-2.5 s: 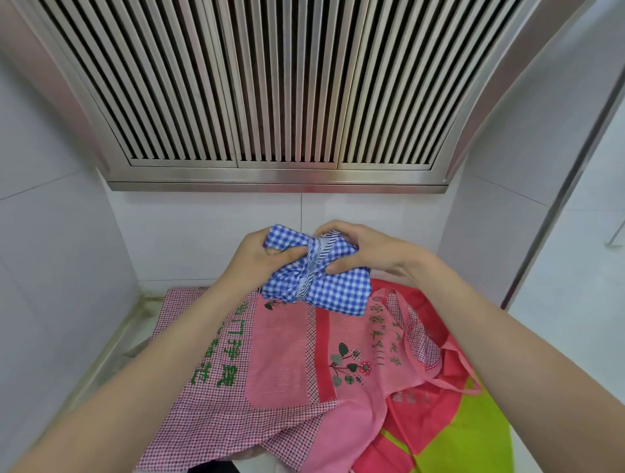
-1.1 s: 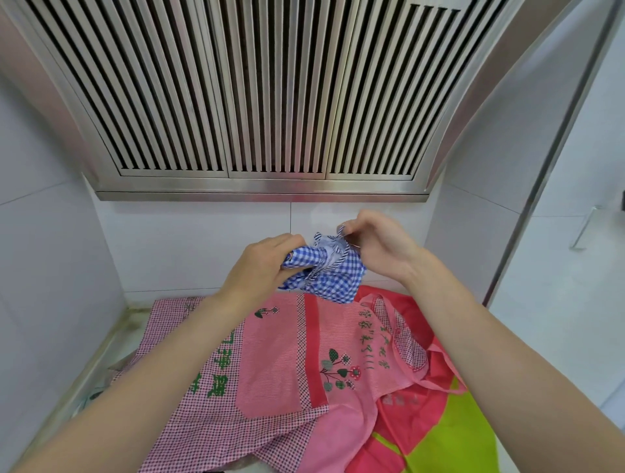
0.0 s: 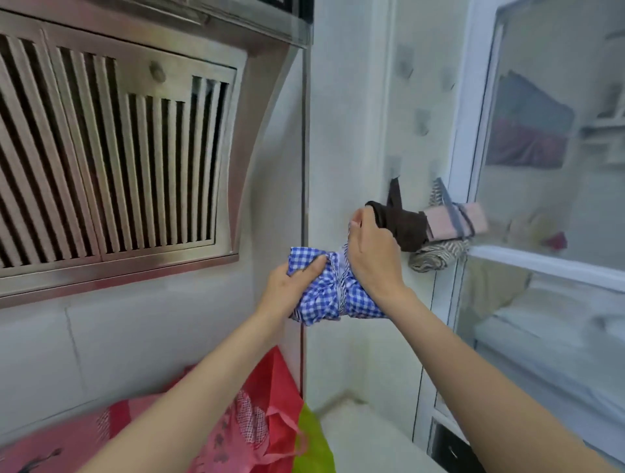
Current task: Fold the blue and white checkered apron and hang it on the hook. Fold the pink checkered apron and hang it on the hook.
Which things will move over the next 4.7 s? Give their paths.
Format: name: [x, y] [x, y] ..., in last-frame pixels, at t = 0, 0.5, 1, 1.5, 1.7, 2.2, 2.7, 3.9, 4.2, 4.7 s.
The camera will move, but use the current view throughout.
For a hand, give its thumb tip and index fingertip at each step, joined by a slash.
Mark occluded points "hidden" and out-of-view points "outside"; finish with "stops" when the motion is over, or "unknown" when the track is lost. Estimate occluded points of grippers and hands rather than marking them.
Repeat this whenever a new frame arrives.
blue and white checkered apron: [335, 288] [446, 201] [433, 198] [433, 199] [431, 200] [428, 202] [421, 203] hidden hidden hidden
pink checkered apron: [107, 429] [107, 429] [107, 429] [107, 429] [107, 429] [107, 429] [107, 429] outside outside outside
left hand: [328, 258]/[324, 270] [412, 186]/[404, 194] [401, 189]/[393, 196] [402, 189]/[395, 195] [397, 192]/[389, 200] [385, 187]/[383, 211] [380, 186]/[375, 213] outside outside [99, 443]/[100, 452]
right hand: [355, 216]/[355, 218] [415, 172]/[415, 173] [397, 177]/[399, 175] [398, 175]/[400, 174] [396, 176]/[400, 175] [424, 188]/[410, 199] [419, 185]/[405, 193] [233, 448]/[236, 463] outside [153, 433]/[151, 407]

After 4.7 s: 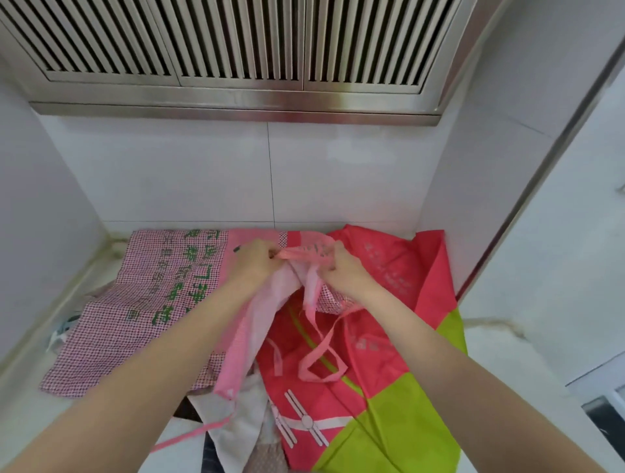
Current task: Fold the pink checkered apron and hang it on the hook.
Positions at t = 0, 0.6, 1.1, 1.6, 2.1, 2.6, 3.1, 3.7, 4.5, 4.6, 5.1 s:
pink checkered apron: [210, 293] [181, 182] [312, 207] [469, 119] [272, 329] [276, 387] [272, 408] [274, 362] [264, 339] [265, 337] [259, 339]
left hand: [284, 258]/[284, 265] [84, 64]/[95, 73] [285, 93]/[273, 107] outside/[299, 31] [137, 374]/[144, 377] [125, 424]/[107, 412] outside [162, 344]/[166, 351] [154, 366]/[149, 379] [157, 363]/[153, 374] [152, 434]/[140, 450]
right hand: [321, 270]/[321, 248] [337, 30]/[317, 37] outside outside [117, 313]/[120, 285] [267, 385]/[269, 380] outside/[230, 438] [282, 458]/[280, 423] [240, 402]/[261, 391] [237, 436]/[259, 403] [325, 391]/[323, 387]

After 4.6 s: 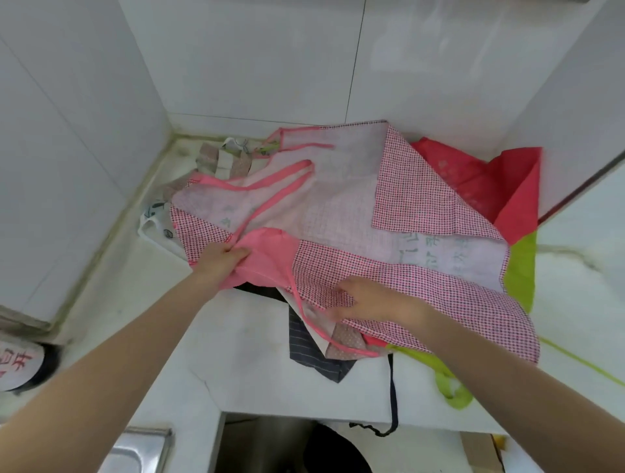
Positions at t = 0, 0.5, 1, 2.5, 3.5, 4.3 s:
pink checkered apron: [342, 239] [339, 241] [339, 274] [333, 275] [339, 286] [358, 257]
left hand: [250, 247]/[248, 256] [251, 304]/[240, 315] [254, 308]/[263, 290] [268, 248]/[265, 233] [352, 237]/[350, 203] [289, 159]/[285, 170]
right hand: [325, 314]/[336, 294] [408, 287]/[402, 285] [377, 321]/[392, 313] [352, 219]/[358, 201] [448, 240]/[456, 230] [475, 125]/[465, 122]

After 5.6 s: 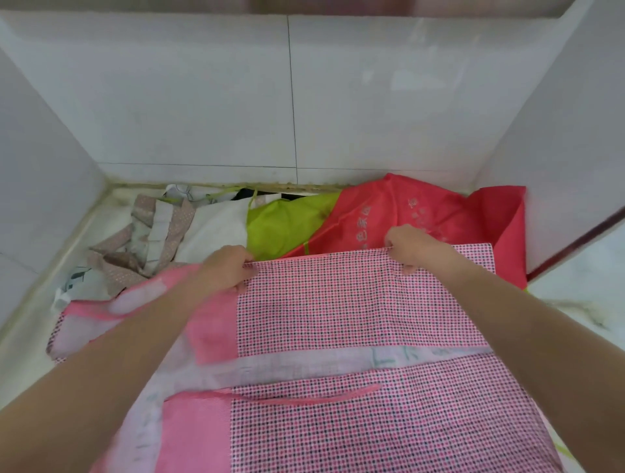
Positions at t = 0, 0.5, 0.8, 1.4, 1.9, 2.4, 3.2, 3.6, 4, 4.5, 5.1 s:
pink checkered apron: [303, 361] [298, 366] [310, 358] [288, 365] [264, 386] [262, 392] [288, 371] [292, 372] [289, 361] [303, 423] [291, 416]
left hand: [257, 272]/[251, 279] [223, 282]/[217, 288] [122, 285]/[122, 296] [46, 389]/[52, 373] [154, 304]/[148, 284] [187, 342]/[190, 301] [226, 283]/[239, 257] [216, 265]/[220, 265] [185, 250]/[186, 253] [195, 459]/[206, 433] outside/[235, 457]
right hand: [403, 247]/[391, 251] [283, 279]/[281, 274] [304, 266]/[306, 266] [197, 328]/[180, 314] [129, 281]/[134, 300] [173, 296]/[163, 302] [355, 270]/[347, 265] [378, 257]/[368, 255] [410, 244]/[400, 228] [419, 431]/[407, 409] [419, 433]/[404, 407]

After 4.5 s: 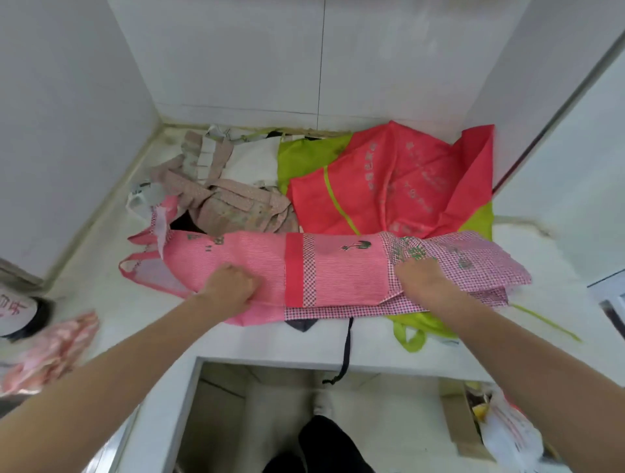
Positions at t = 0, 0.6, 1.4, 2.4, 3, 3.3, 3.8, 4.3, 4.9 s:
pink checkered apron: [327, 271] [317, 275] [294, 274] [307, 282] [372, 279] [377, 275] [290, 229] [290, 211] [304, 225]
left hand: [252, 290]/[256, 280] [273, 315]/[276, 301] [320, 311]/[325, 275] [321, 243]/[320, 243] [315, 243]/[316, 245] [236, 243]/[241, 240] [194, 103]/[201, 89] [260, 234]/[267, 222] [269, 254]/[265, 254]
right hand: [408, 273]/[400, 268] [408, 286]/[398, 275] [417, 298]/[406, 279] [414, 255]/[416, 249] [368, 248]/[365, 244] [346, 245]/[341, 238] [273, 190]/[273, 186] [327, 189]/[320, 190] [370, 264]/[375, 263]

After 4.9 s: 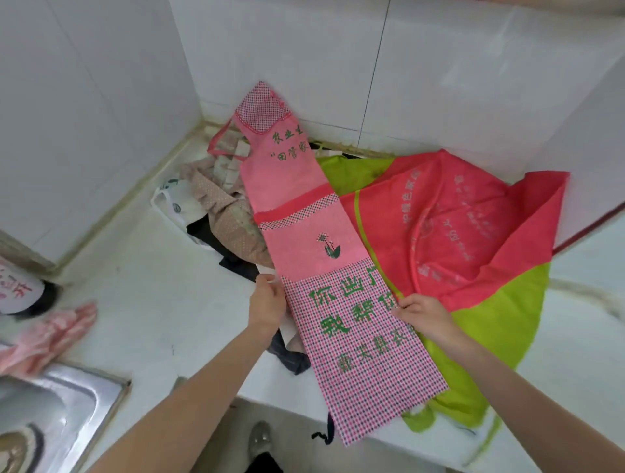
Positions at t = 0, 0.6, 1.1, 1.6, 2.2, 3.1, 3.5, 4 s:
pink checkered apron: [322, 254] [327, 267] [332, 271] [327, 266] [319, 261] stops
left hand: [278, 280]/[274, 277] [311, 343]/[301, 335] [307, 365]/[312, 364] [317, 376]/[325, 379] [305, 358]/[306, 376] [284, 355]/[279, 349] [305, 339]/[309, 340] [270, 333]/[276, 324]
right hand: [388, 312]/[395, 311] [396, 352]/[400, 355] [416, 357]/[395, 346] [430, 364]/[386, 357] [370, 342]/[366, 342] [365, 329]/[392, 351] [363, 327]/[385, 350] [362, 326]/[384, 349]

